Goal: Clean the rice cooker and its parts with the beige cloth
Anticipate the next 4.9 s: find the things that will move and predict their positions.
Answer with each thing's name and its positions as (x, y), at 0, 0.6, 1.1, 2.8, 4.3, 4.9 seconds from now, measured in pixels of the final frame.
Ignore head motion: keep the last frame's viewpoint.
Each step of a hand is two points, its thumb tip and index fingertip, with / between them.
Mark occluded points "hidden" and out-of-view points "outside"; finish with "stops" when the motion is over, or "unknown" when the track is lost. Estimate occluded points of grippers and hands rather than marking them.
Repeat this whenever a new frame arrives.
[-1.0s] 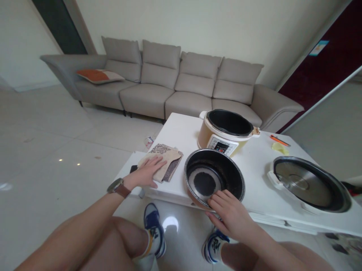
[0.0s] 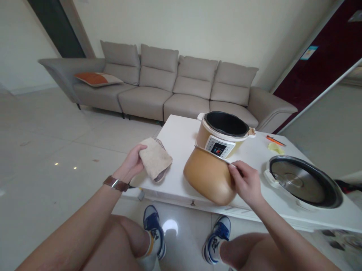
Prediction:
gold inner cooker pot: (210, 175) (218, 168) (216, 164) (218, 165) (221, 164) (226, 165)
beige patterned cloth: (156, 159) (207, 140) (197, 143) (194, 147) (208, 144) (216, 146)
left hand: (150, 147)/(157, 144) (210, 165)/(212, 147) (191, 140)/(194, 142) (188, 148)/(192, 146) (201, 155)/(202, 148) (210, 163)/(212, 150)
right hand: (229, 165)/(228, 171) (229, 148)/(229, 156) (236, 150)/(235, 158) (247, 152)/(244, 161) (243, 149)/(239, 158) (245, 152)/(243, 155)

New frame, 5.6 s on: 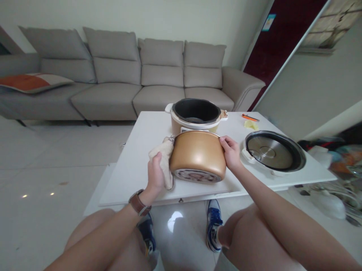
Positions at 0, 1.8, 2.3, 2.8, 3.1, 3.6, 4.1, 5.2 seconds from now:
beige patterned cloth: (164, 159) hidden (167, 146) (167, 150) (167, 152) (160, 151) (170, 146) (166, 147)
right hand: (220, 138)/(219, 144) (220, 136)/(221, 141) (217, 138)/(217, 143) (215, 136)/(216, 144) (214, 135)/(217, 144) (215, 139)/(216, 146) (211, 135)/(213, 143) (216, 138)/(219, 147)

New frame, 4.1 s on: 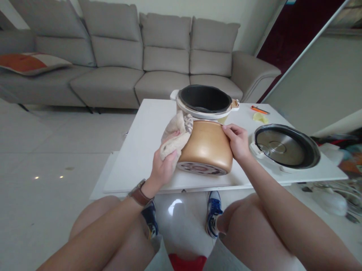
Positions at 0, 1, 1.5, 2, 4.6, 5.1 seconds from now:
beige patterned cloth: (176, 135) (172, 137) (170, 137) (168, 138) (164, 155) (165, 144)
right hand: (222, 126)/(223, 134) (227, 129)/(229, 140) (225, 129)/(227, 140) (224, 130)/(226, 140) (226, 130)/(225, 141) (225, 126)/(229, 140)

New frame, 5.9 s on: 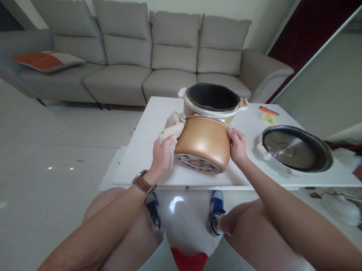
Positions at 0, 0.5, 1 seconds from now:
beige patterned cloth: (173, 132) (170, 150) (163, 135)
left hand: (173, 135)/(177, 133) (167, 137)/(175, 136) (157, 131)/(166, 129)

